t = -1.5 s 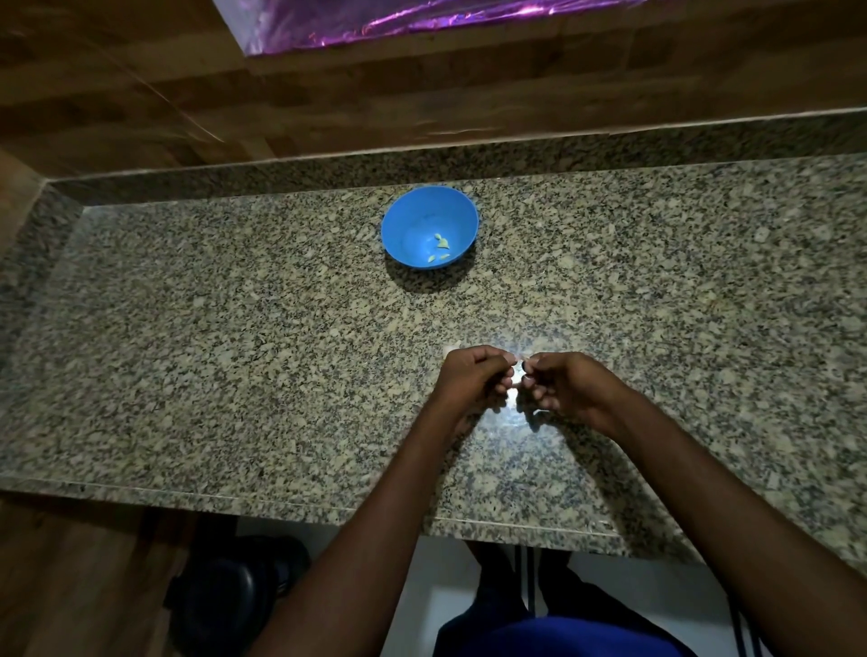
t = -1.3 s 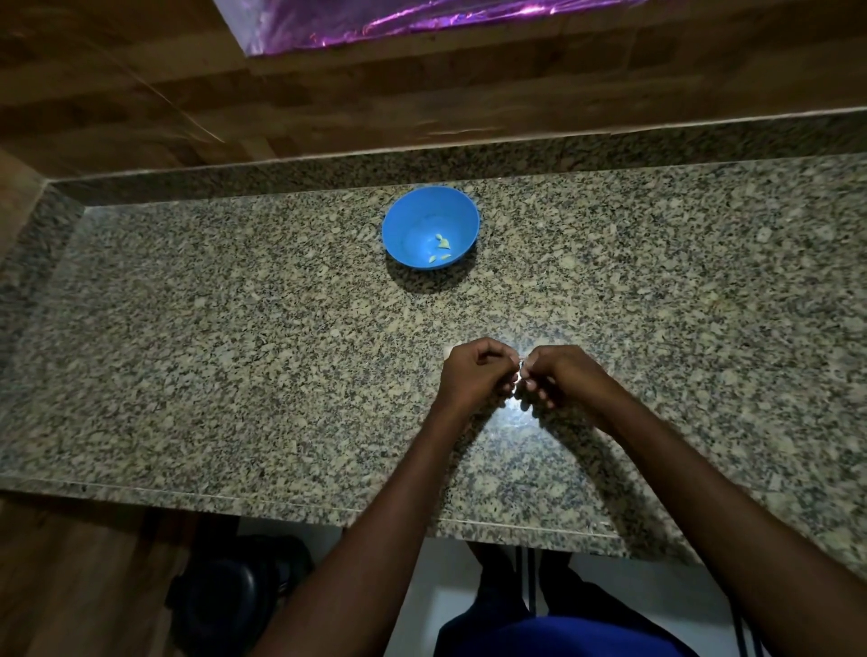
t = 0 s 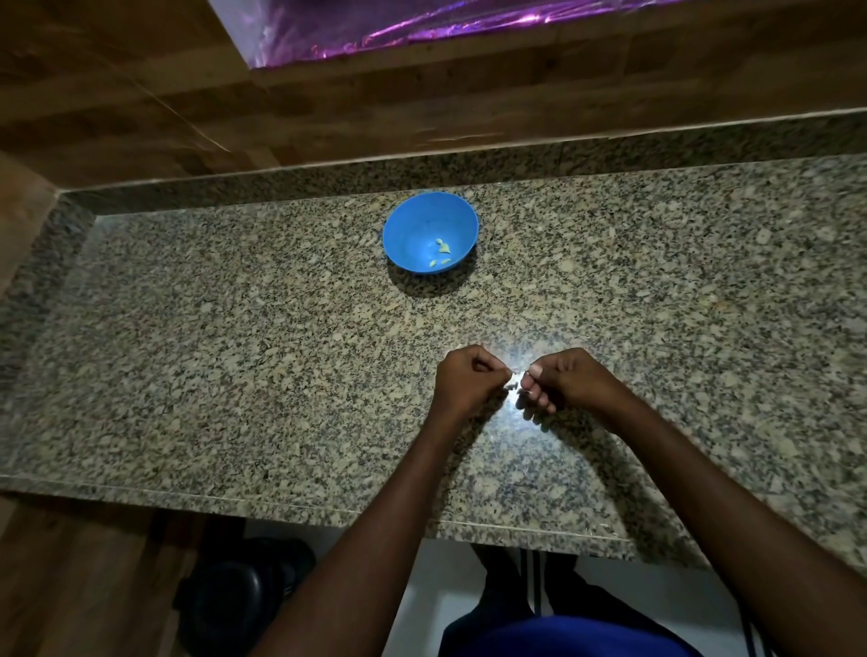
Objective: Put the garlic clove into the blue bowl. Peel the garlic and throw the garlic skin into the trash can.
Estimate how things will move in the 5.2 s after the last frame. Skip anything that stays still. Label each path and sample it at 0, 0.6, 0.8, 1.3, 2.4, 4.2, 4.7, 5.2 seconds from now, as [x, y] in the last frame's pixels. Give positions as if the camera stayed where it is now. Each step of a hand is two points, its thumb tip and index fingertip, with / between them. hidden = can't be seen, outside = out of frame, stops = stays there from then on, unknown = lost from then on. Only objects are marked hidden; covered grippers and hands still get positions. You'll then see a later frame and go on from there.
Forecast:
garlic clove: [515, 374] [526, 372] [522, 365] [513, 349] stops
garlic skin pieces: hidden hidden [545, 376] [557, 373] [496, 414] [194, 632] hidden hidden
left hand: [509, 375]/[503, 373] [516, 368]/[517, 372] [510, 357]/[513, 360] [494, 382]/[505, 371] [466, 423]/[466, 416] outside/[169, 653] unknown
right hand: [531, 368]/[525, 391] [535, 369]/[534, 394] [552, 367]/[546, 379] [579, 374]/[557, 371] [502, 418]/[500, 421] [188, 613]/[200, 617] unknown

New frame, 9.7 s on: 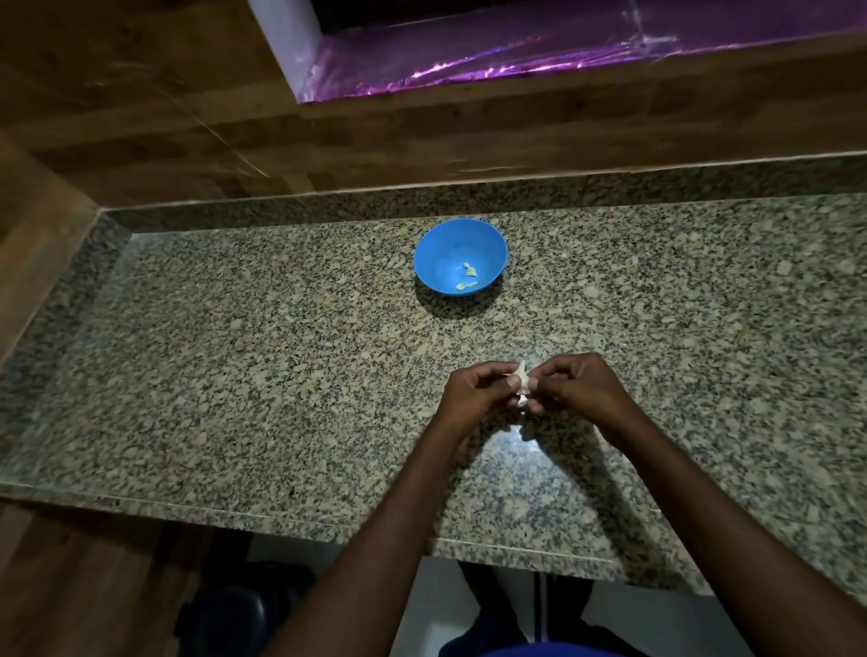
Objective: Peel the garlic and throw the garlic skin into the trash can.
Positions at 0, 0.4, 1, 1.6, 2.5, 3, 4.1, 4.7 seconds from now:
garlic bulb: [522, 381] [510, 370] [479, 377] stops
garlic clove: hidden [533, 380] [540, 396] [540, 405] [535, 409] [537, 410] [521, 407] [534, 409]
left hand: [517, 384]/[518, 372] [511, 379]/[511, 365] [463, 388]/[465, 362] [491, 426]/[503, 407] [504, 436]/[500, 403] [507, 436]/[501, 404] [517, 409]/[522, 408] [526, 408]/[529, 409]
right hand: [531, 385]/[532, 385] [535, 387]/[531, 386] [542, 397]/[543, 398] [542, 407]/[544, 410] [546, 415]/[545, 423] [540, 410]/[539, 415] [553, 416]/[551, 423] [541, 419]/[550, 420]

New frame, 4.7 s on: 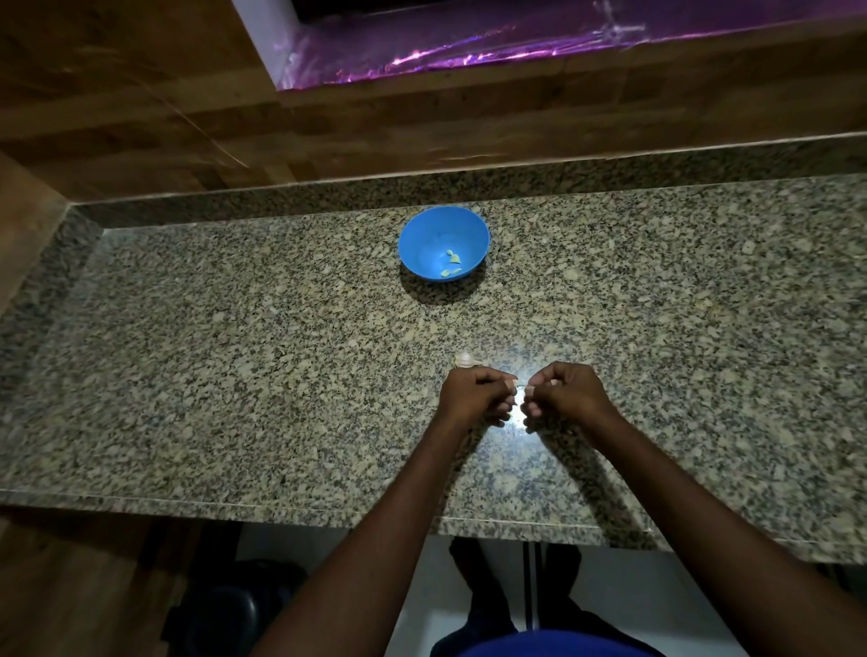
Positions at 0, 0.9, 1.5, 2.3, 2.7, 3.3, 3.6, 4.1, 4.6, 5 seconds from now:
garlic clove: [520, 386] [516, 381] [521, 374] [514, 368] [515, 378] [515, 375] [518, 382] stops
left hand: [513, 386]/[516, 386] [514, 382]/[514, 383] [521, 378]/[521, 375] [510, 373]/[510, 369] [511, 384]/[512, 377] [507, 377]/[509, 377] [508, 387]/[509, 379] [524, 387]/[520, 386] [514, 397]/[515, 394] [512, 393]/[514, 386]
right hand: [527, 395]/[536, 396] [533, 376]/[528, 389] [535, 376]/[542, 382] [533, 377]/[529, 381] [529, 383]/[521, 383] [522, 377]/[528, 384] [524, 383]/[528, 385] [521, 385]/[527, 407] [525, 390]/[531, 407] [522, 385]/[522, 400]

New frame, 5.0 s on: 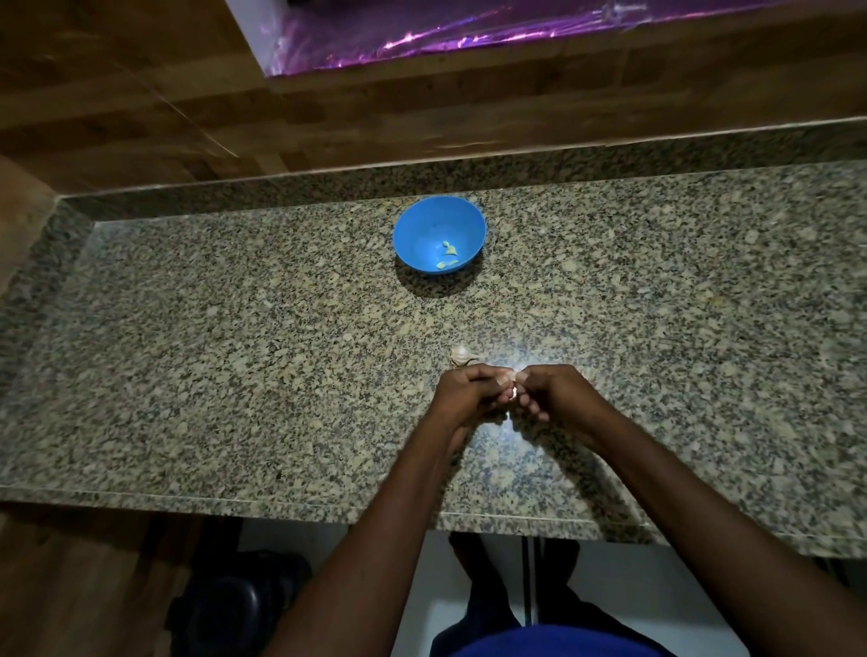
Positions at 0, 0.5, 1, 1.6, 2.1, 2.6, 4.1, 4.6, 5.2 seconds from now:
garlic clove: [513, 378] [515, 374] [517, 376] [515, 382] [516, 380] [522, 376] [531, 356] [535, 347] [530, 344]
left hand: [509, 388]/[510, 380] [510, 377]/[509, 375] [498, 390]/[497, 385] [508, 384]/[508, 383] [511, 382]/[511, 380] [515, 383]/[515, 374] [521, 358]/[522, 357] [526, 346]/[528, 357] [527, 348]/[529, 354]
right hand: [519, 379]/[519, 395] [523, 372]/[518, 394] [523, 375]/[516, 397] [518, 383]/[516, 401] [526, 382]/[522, 389] [526, 380]/[526, 388] [535, 363]/[539, 370] [539, 352]/[545, 362] [543, 350]/[548, 355]

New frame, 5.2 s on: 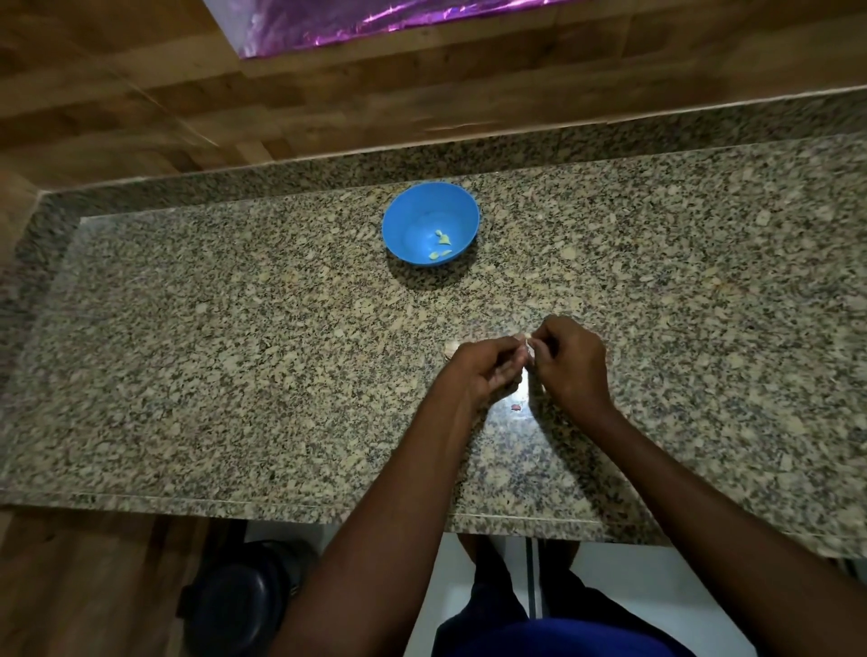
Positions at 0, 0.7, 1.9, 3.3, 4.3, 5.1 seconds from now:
garlic clove: [526, 340] [528, 334] [525, 307] stops
garlic skin pieces: [516, 408] [516, 408] [516, 408] [526, 421] [539, 410] [510, 419]
left hand: [522, 343]/[524, 350] [518, 344]/[518, 350] [481, 371]/[499, 356] [518, 419]/[520, 390] [476, 387]/[485, 391] [470, 412]/[478, 418]
right hand: [539, 345]/[543, 351] [536, 333]/[540, 342] [559, 391]/[547, 358] [529, 425]/[545, 404] [545, 399]/[540, 406] [520, 407]/[515, 415]

